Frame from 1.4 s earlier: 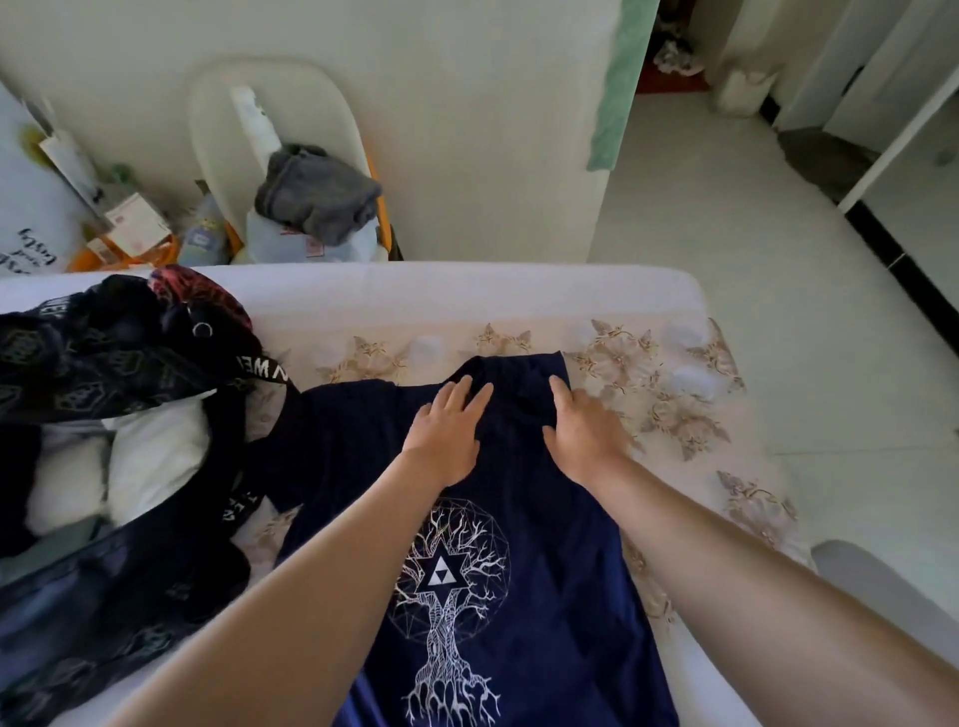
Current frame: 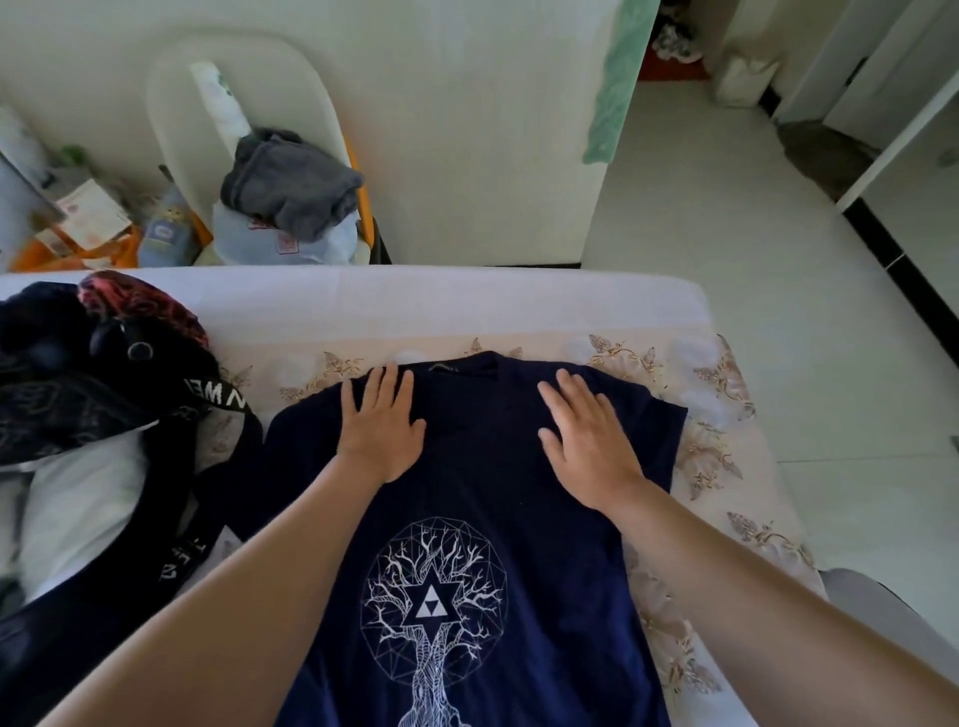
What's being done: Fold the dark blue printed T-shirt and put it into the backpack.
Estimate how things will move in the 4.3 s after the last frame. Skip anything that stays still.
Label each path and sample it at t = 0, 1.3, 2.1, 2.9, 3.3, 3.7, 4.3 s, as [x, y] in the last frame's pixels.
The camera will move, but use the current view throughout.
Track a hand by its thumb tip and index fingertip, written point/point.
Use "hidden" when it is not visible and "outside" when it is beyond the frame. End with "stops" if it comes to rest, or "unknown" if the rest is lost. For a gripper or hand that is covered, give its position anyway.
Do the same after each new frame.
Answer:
dark blue printed T-shirt: [457, 555] [510, 561] [467, 589] [397, 626] [395, 598] [384, 620] [425, 610]
left hand: [418, 413]/[404, 367] [682, 414]/[710, 425] [556, 475]/[556, 421] [180, 509]/[192, 448] [157, 495]/[161, 449] [250, 475]/[215, 396] [307, 545]/[316, 536]
right hand: [546, 428]/[548, 381] [674, 488]/[716, 465] [576, 519]/[580, 463] [280, 501]/[265, 483] [284, 465]/[255, 426] [270, 444]/[250, 433] [396, 458]/[374, 461]

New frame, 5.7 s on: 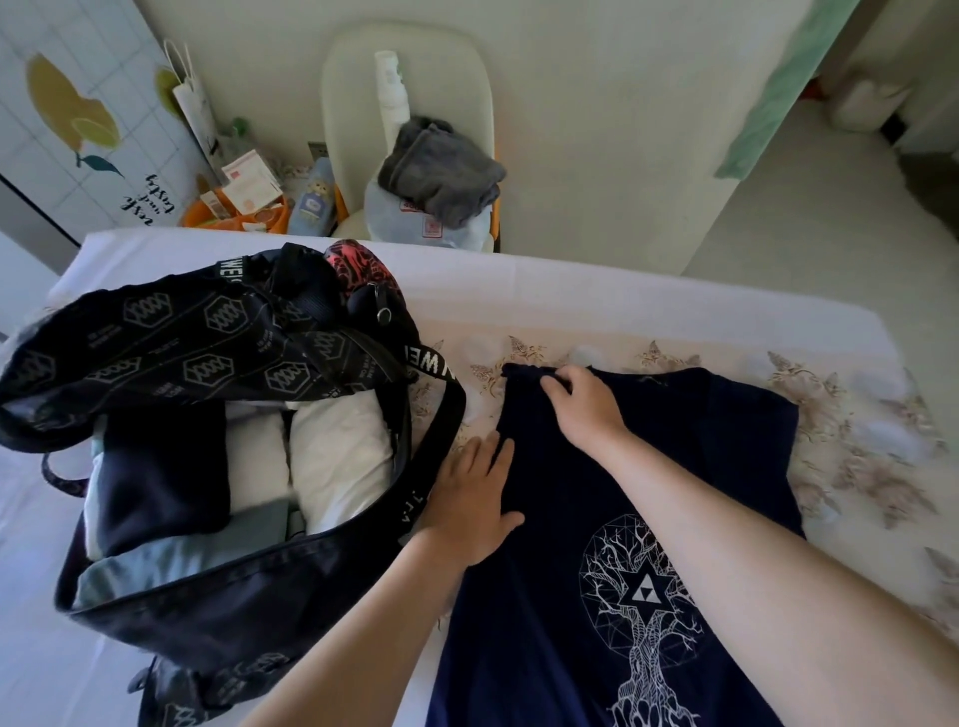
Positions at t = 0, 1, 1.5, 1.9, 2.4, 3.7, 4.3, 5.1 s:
dark blue printed T-shirt: [637, 577] [622, 566] [643, 607] [666, 664] [668, 707] [637, 467] [608, 565] [639, 602]
left hand: [521, 499]/[508, 430] [513, 476]/[513, 459] [501, 533]/[487, 470] outside/[418, 720] outside [559, 547]/[558, 509] [483, 683]/[491, 670] [624, 499]/[623, 494]
right hand: [544, 378]/[547, 379] [532, 365]/[519, 345] [557, 520]/[564, 464] outside/[529, 686] outside/[555, 726] [639, 561]/[627, 498] [663, 671]/[626, 666] [785, 549]/[779, 529]

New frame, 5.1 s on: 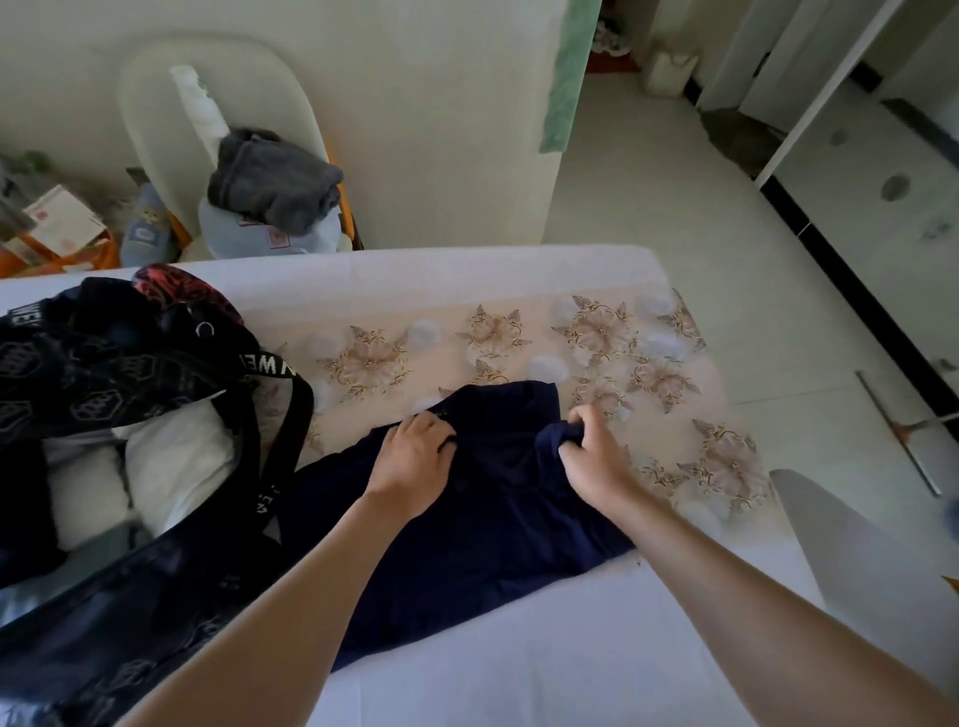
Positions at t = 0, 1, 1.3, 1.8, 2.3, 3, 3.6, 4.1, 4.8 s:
dark blue printed T-shirt: [472, 517] [490, 512] [497, 519] [486, 541] [481, 562] [473, 541] [501, 517] [480, 524] [473, 530]
left hand: [449, 438]/[453, 436] [531, 589]/[542, 525] [450, 606]/[447, 546] [336, 646]/[337, 658] [400, 584]/[396, 522] [388, 470]/[401, 428] [408, 411]/[411, 404] [408, 540]/[396, 488] [360, 712]/[388, 670]
right hand: [572, 444]/[566, 429] [655, 535]/[660, 500] [523, 589]/[508, 536] [484, 644]/[468, 639] [502, 516]/[473, 479] [499, 429]/[484, 411] [586, 368]/[586, 366] [515, 498]/[514, 453] [515, 642]/[496, 571]

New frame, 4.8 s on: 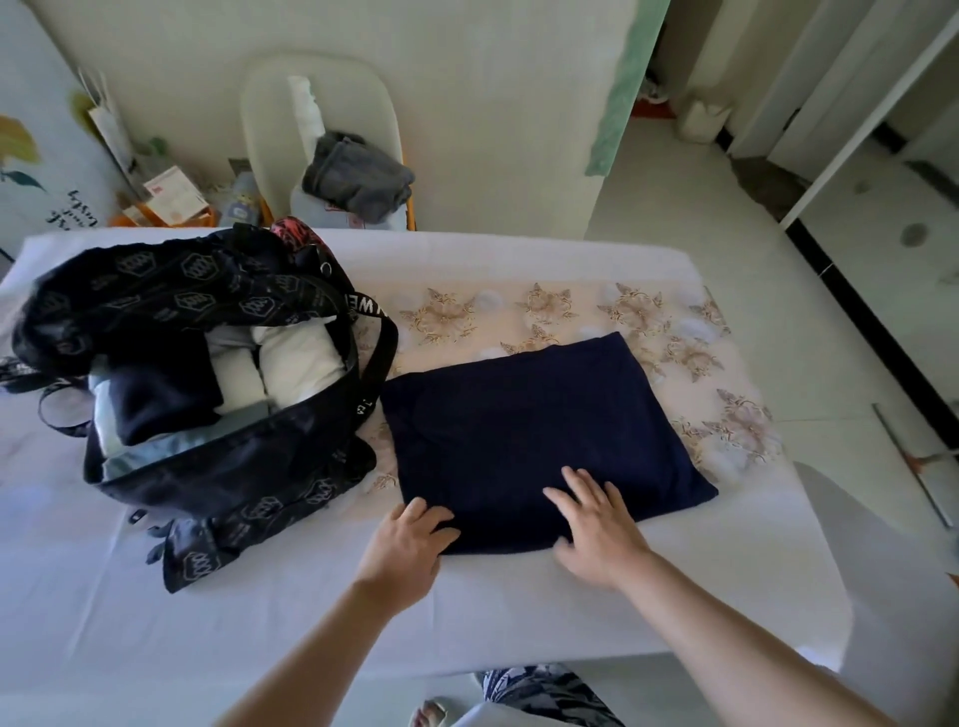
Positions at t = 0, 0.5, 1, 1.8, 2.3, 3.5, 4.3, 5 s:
dark blue printed T-shirt: [532, 442] [559, 433] [588, 431] [605, 431] [595, 424] [589, 440] [579, 447] [586, 460]
left hand: [433, 572]/[456, 546] [462, 485]/[481, 484] [532, 470]/[562, 454] [566, 359]/[575, 339] [543, 443]/[545, 404] [492, 480]/[495, 453] [561, 474]/[569, 436] [581, 429]/[589, 387]
right hand: [562, 533]/[547, 481] [533, 489]/[518, 474] [594, 457]/[609, 453] [628, 477]/[640, 489] [552, 525]/[565, 485] [671, 529]/[684, 501] [627, 491]/[617, 456] [668, 416]/[685, 389]

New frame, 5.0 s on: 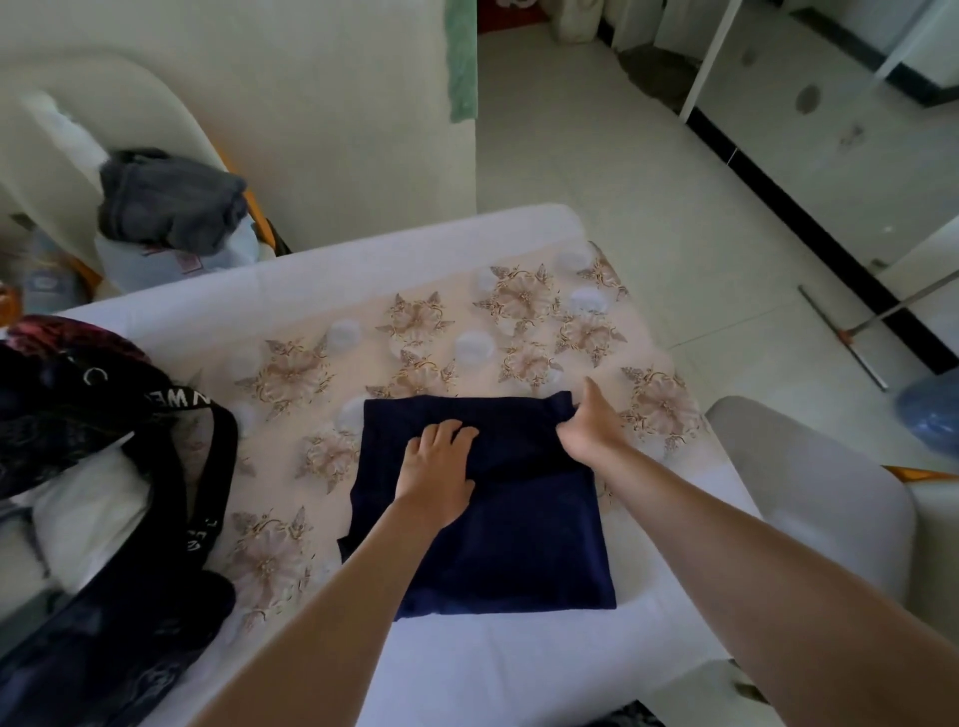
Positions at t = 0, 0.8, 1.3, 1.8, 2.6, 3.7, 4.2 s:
dark blue printed T-shirt: [487, 507] [487, 557] [470, 567] [477, 577] [457, 533] [425, 534] [435, 489]
left hand: [473, 473]/[472, 419] [435, 596]/[433, 560] [389, 605]/[400, 595] [446, 570]/[452, 564] [377, 524]/[391, 465] [402, 604]/[414, 577] [468, 567]/[462, 507]
right hand: [568, 426]/[583, 384] [620, 551]/[588, 574] [559, 582]/[544, 554] [554, 568]/[559, 571] [522, 554]/[502, 507] [464, 629]/[462, 578] [469, 494]/[495, 478]

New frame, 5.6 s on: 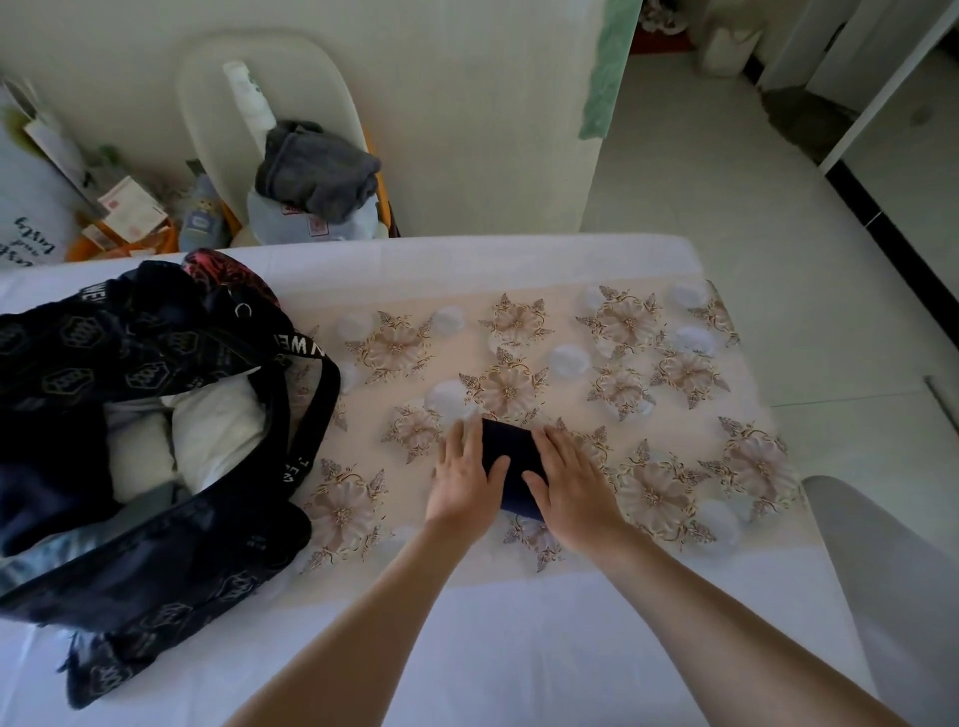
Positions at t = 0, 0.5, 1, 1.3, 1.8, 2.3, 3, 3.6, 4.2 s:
dark blue printed T-shirt: [511, 465] [508, 504] [408, 613] [376, 701] [410, 684] [220, 629] [52, 498] [91, 458] [96, 462]
black patterned backpack: [142, 457] [142, 457] [142, 457] [142, 457] [142, 457] [142, 457] [142, 457] [144, 476] [133, 475]
left hand: [500, 455]/[476, 414] [501, 498]/[493, 477] [376, 625]/[404, 598] [349, 672]/[372, 670] [407, 709]/[391, 607] [215, 633]/[221, 562] [54, 475]/[78, 436] [21, 383]/[34, 357] outside
right hand: [530, 466]/[539, 427] [526, 524]/[536, 470] [436, 613]/[446, 580] [433, 680]/[414, 620] [422, 688]/[400, 598] [260, 628]/[264, 591] [65, 478]/[90, 435] [137, 482]/[111, 411] [68, 375]/[87, 375]

